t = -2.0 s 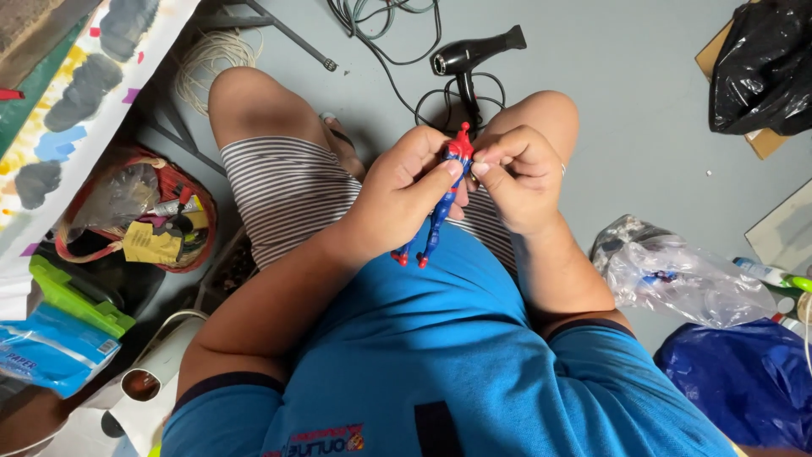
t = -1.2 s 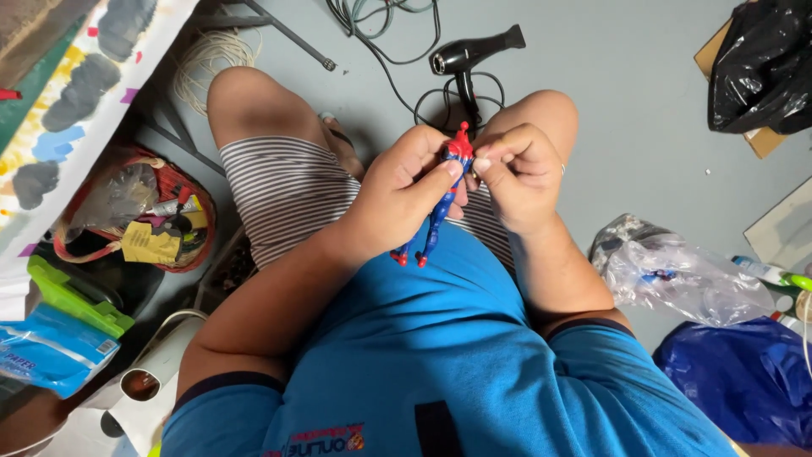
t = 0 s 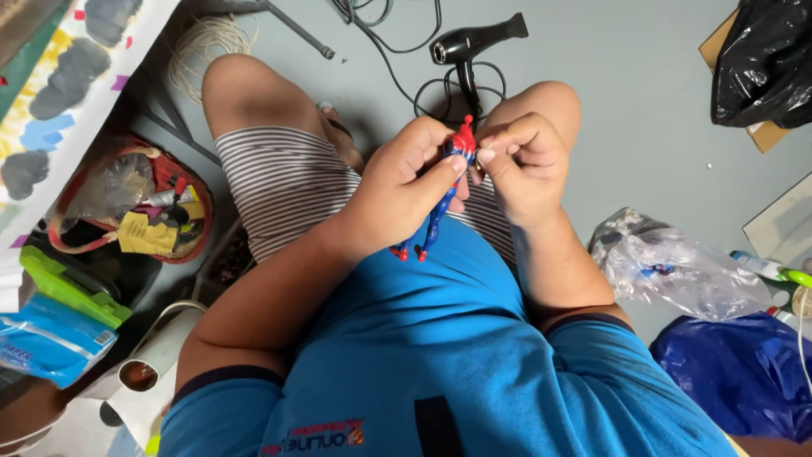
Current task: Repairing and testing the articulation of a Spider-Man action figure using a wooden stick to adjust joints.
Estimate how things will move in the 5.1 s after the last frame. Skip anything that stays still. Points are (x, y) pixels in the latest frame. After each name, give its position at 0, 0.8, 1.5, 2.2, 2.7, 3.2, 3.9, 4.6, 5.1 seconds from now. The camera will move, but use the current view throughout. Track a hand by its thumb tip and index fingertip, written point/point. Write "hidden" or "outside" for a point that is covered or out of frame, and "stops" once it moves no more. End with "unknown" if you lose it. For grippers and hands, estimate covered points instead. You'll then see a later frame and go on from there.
red and blue Spider-Man action figure: (449, 182) (448, 182) (448, 179) (448, 181) (448, 179) (448, 181) (459, 179) (455, 204) (442, 153)
small gray folded sandpaper piece: (478, 154) (475, 157) (476, 151) (474, 153) (471, 154) (532, 162) (547, 155) (563, 148) (505, 145)
left hand: (460, 159)/(465, 154) (458, 158)/(464, 152) (458, 155)/(464, 150) (457, 157)/(463, 149) (456, 156)/(462, 148) (460, 159)/(478, 156) (456, 163)/(478, 155) (449, 211)/(482, 176) (430, 152)/(452, 103)
right hand: (480, 153)/(490, 148) (477, 154)/(488, 149) (477, 151)/(487, 146) (475, 153)/(486, 148) (474, 153)/(486, 147) (538, 156)/(550, 156) (542, 194)/(553, 194) (572, 153)/(585, 136) (511, 142)/(516, 136)

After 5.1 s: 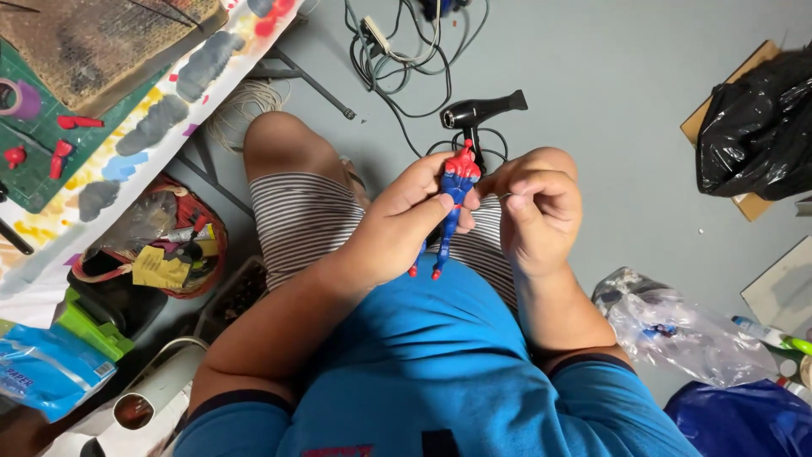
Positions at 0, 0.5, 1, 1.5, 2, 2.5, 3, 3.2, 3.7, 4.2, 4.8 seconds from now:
red and blue Spider-Man action figure: (454, 202) (451, 205) (446, 206) (444, 214) (445, 217) stops
small gray folded sandpaper piece: (509, 197) (500, 182) (491, 183) (469, 187) (469, 189) (472, 189) (471, 193) (471, 195) (471, 195) (472, 196) (481, 193)
left hand: (444, 200)/(464, 161) (450, 192)/(469, 163) (450, 185)/(464, 173) (461, 201)/(465, 198) stops
right hand: (514, 194)/(518, 190) (509, 177)/(514, 173) (495, 181)/(500, 177) (469, 186)/(480, 184) (463, 187)/(475, 185) (468, 187)/(478, 187) (469, 190)/(479, 191) (468, 192)/(479, 192) (469, 193)/(480, 193) (471, 193)/(482, 193) (478, 191)/(488, 190)

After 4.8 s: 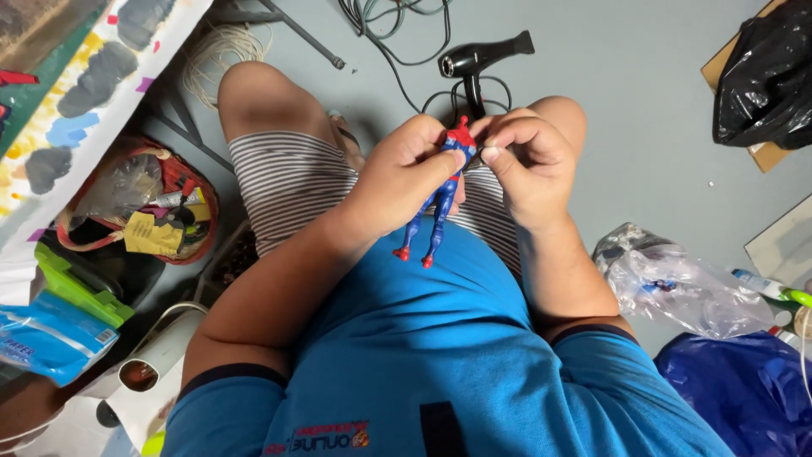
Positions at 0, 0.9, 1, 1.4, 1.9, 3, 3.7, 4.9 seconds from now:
red and blue Spider-Man action figure: (448, 182) (448, 181) (447, 180) (448, 181) (450, 174) (523, 433) (432, 140) (424, 158)
small gray folded sandpaper piece: (482, 151) (473, 153) (477, 146) (477, 146) hidden (502, 119) (511, 113) (506, 112)
left hand: (458, 160)/(462, 156) (457, 158)/(459, 155) (457, 159)/(460, 156) (460, 163)/(464, 156) (460, 159)/(475, 150) outside/(570, 409) (422, 81)/(478, 103) (425, 90)/(469, 130)
right hand: (479, 148)/(490, 147) (469, 153)/(481, 149) (477, 146)/(488, 142) (480, 142)/(494, 140) (501, 180)/(506, 185) (512, 107)/(516, 109) (517, 101)/(524, 98) (513, 101)/(519, 99)

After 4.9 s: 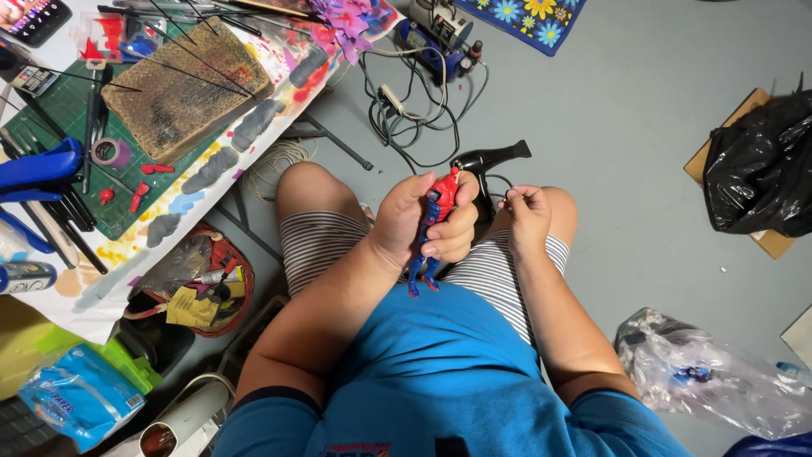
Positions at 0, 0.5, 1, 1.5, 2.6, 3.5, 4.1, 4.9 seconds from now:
red and blue Spider-Man action figure: (434, 221) (447, 225) (433, 216) (429, 220) (319, 232) (359, 214) (390, 216) (378, 208)
long thin wooden stick: hidden hidden hidden hidden hidden (500, 124) (542, 213) (465, 310)
left hand: (434, 174)/(466, 201) (455, 189)/(483, 193) (445, 199)/(442, 182) (429, 194)/(446, 182) (315, 214)/(320, 190) (348, 204)/(352, 175) (375, 204)/(383, 176) (385, 208)/(379, 181)
right hand: (511, 192)/(516, 190) (511, 192)/(515, 190) (516, 191)/(522, 188) (516, 191)/(522, 189) (302, 13)/(307, 8) (426, 162)/(413, 162) (406, 197)/(403, 189) (404, 214)/(392, 210)

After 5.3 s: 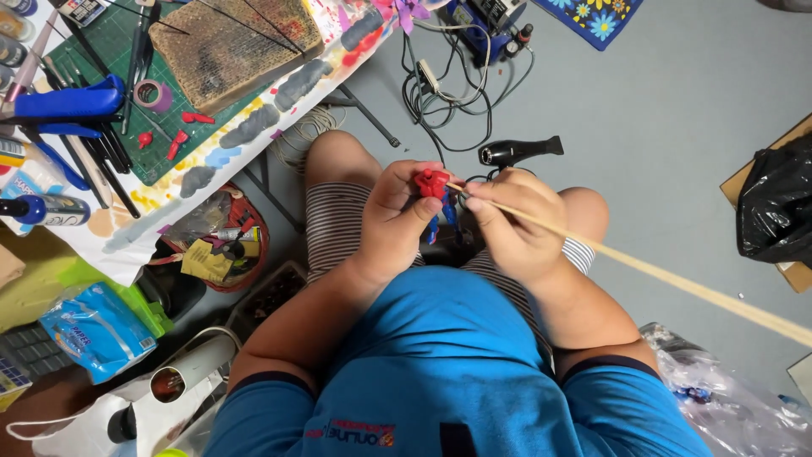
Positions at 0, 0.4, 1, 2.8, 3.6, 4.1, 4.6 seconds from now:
red and blue Spider-Man action figure: (434, 197) (434, 195) (433, 196) (354, 195) (486, 182) (466, 173) (449, 185)
long thin wooden stick: (622, 259) (620, 321) (553, 338) hidden (368, 26) hidden hidden
left hand: (438, 199)/(435, 167) (442, 203)/(438, 168) (443, 204)/(432, 173) (331, 163)/(386, 147) (469, 247)/(466, 170) (465, 205)/(474, 197) (460, 213)/(464, 201)
right hand: (472, 192)/(466, 185) (465, 199)/(463, 192) (463, 208)/(458, 205) unknown

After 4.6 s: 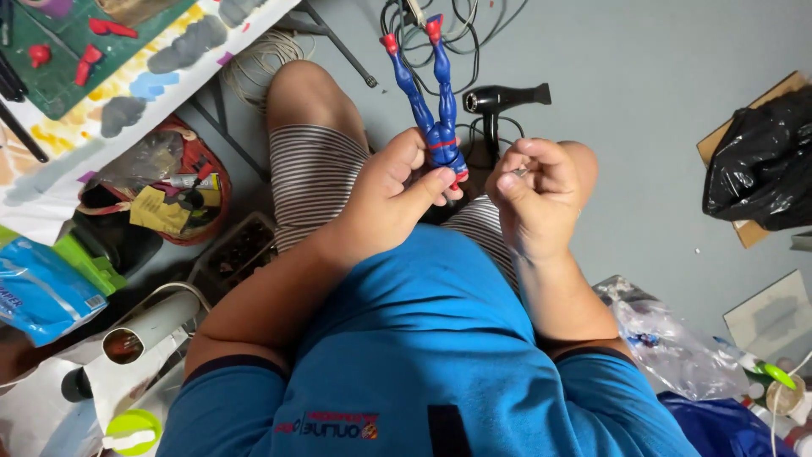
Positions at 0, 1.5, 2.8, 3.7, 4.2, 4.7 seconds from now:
red and blue Spider-Man action figure: (440, 137) (452, 152) (456, 156) (458, 155) (456, 156) (457, 164)
small gray folded sandpaper piece: (518, 173) (502, 199) (477, 190) (479, 185) (490, 188) (480, 187)
left hand: (452, 171)/(457, 157) (453, 191)/(462, 169) (457, 196)/(465, 173) (461, 197)/(469, 176) (462, 195)/(467, 176) (458, 198)/(461, 178)
right hand: (501, 175)/(518, 151) (506, 212)/(515, 204) (478, 188)/(488, 185) (478, 188)/(491, 183) (488, 187)/(501, 181) (479, 187)/(493, 183)

